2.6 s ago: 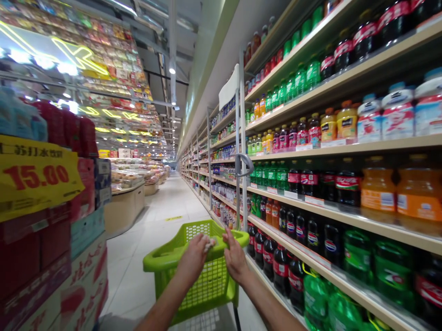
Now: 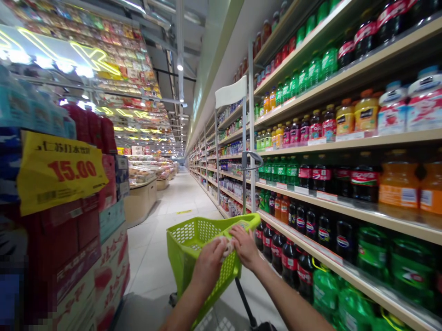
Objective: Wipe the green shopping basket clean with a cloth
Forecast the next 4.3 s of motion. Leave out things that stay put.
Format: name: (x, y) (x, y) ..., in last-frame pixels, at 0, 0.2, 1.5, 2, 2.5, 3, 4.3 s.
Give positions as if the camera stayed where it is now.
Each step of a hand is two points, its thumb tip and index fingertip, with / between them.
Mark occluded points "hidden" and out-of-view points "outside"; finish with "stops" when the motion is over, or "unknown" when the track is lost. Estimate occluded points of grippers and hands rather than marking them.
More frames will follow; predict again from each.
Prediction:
green shopping basket cart: (204, 257) (199, 257) (208, 260) (210, 262) (212, 267) (216, 263) (208, 258)
small white cloth: (226, 246) (223, 251) (205, 254) (191, 262) (164, 278) (229, 251) (256, 246)
left hand: (215, 260)/(228, 245) (213, 263)/(223, 248) (198, 262)/(206, 251) (180, 274)/(191, 262) (160, 287)/(170, 276) unknown
right hand: (236, 237)/(229, 231) (239, 235)/(232, 230) (246, 244)/(243, 238) (260, 249)/(252, 238) (265, 245)/(258, 239) (224, 270)/(229, 243) (266, 257)/(255, 246)

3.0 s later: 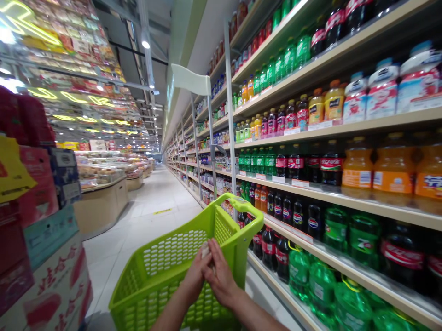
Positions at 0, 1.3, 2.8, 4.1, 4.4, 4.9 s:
green shopping basket cart: (190, 268) (183, 262) (183, 266) stops
small white cloth: (206, 252) (236, 241) (223, 233) (208, 259) (244, 219) (230, 232)
right hand: (200, 275)/(206, 243) (246, 250)/(235, 241) (226, 249)/(219, 241) (213, 253)/(209, 251) (246, 224)/(240, 221) (235, 235)/(229, 230)

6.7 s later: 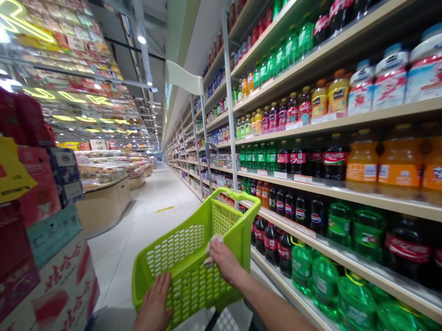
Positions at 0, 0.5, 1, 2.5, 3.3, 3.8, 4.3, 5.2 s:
small white cloth: (213, 248) (194, 260) (233, 263) (187, 296) (220, 271) (235, 230) (251, 213) (244, 226)
left hand: (162, 311)/(168, 275) (168, 307)/(171, 274) (155, 313)/(161, 278) outside/(150, 290) (169, 307)/(178, 268) (177, 297)/(183, 262) (176, 299)/(183, 263) (180, 304)/(186, 264)
right hand: (216, 250)/(210, 246) (198, 261)/(194, 260) (238, 257)/(229, 253) (187, 304)/(181, 299) (221, 272)/(213, 268) (242, 240)/(234, 232) (256, 223)/(249, 215) (251, 234)/(244, 229)

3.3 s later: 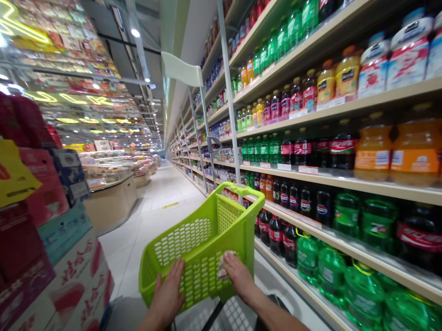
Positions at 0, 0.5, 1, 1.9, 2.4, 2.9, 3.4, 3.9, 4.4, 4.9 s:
small white cloth: (225, 263) (239, 223) (254, 206) (248, 219) (236, 259) (211, 271) (167, 296) (191, 275) (209, 254) (224, 244)
left hand: (176, 298)/(184, 261) (183, 288)/(188, 255) (183, 290)/(188, 256) (187, 294)/(191, 257) (177, 299)/(183, 261) (153, 319)/(160, 275) (148, 328)/(155, 284) (148, 322)/(160, 277) (173, 307)/(184, 265) (190, 293)/(197, 256)
right hand: (226, 263)/(218, 260) (246, 232)/(237, 225) (260, 215)/(253, 208) (254, 226)/(247, 222) (243, 256)/(233, 249) (216, 280)/(204, 274) (169, 312)/(161, 311) (196, 290)/(186, 286) (217, 268)/(207, 263) (230, 260)/(221, 254)

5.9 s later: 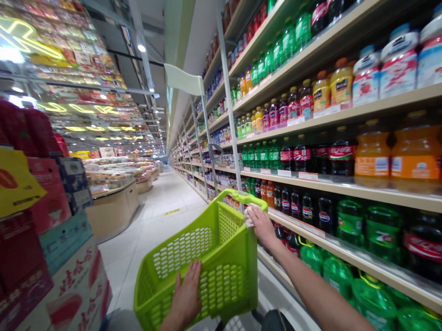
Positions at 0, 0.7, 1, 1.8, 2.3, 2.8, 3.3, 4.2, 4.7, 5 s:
green shopping basket cart: (202, 262) (201, 264) (200, 263) (202, 261) (210, 261) (218, 259) (213, 251) (198, 248) (192, 249) (189, 249)
small white cloth: (250, 216) (250, 218) (248, 215) (226, 245) (233, 254) (243, 278) (227, 275) (235, 257) (232, 258) (231, 259)
left hand: (190, 305)/(199, 262) (147, 322)/(159, 283) (147, 330)/(160, 289) outside/(206, 284) (191, 311)/(193, 291) (197, 299)/(198, 285) (195, 318)/(204, 282) (183, 318)/(199, 280) (177, 319)/(196, 281) (178, 315)/(196, 279)
right hand: (257, 218)/(249, 210) (256, 221)/(248, 214) (249, 222)/(242, 215) (227, 252)/(219, 246) (239, 265)/(227, 256) (249, 294)/(235, 276) (232, 288)/(221, 271) (238, 271)/(227, 260) unknown

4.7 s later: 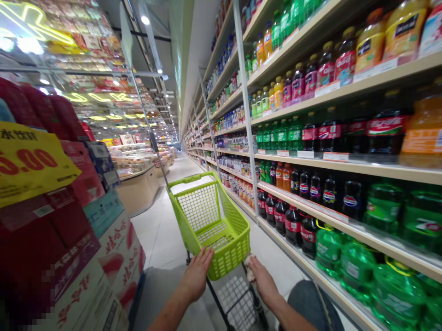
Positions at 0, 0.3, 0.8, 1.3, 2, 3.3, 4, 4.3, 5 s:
green shopping basket cart: (209, 224) (206, 224) (204, 227) (204, 227) (204, 224) (202, 225) (204, 225) (205, 224) (216, 230)
small white cloth: (247, 235) (245, 235) (223, 277) (240, 272) (245, 234) (233, 239) (216, 243) (195, 246) (237, 243)
left hand: (198, 280)/(213, 251) (199, 277)/(214, 250) (197, 275)/(210, 251) (204, 275)/(216, 250) (209, 273)/(220, 247) (202, 281)/(212, 252) (217, 254)/(216, 237) (190, 254)/(192, 241) (234, 249)/(237, 246)

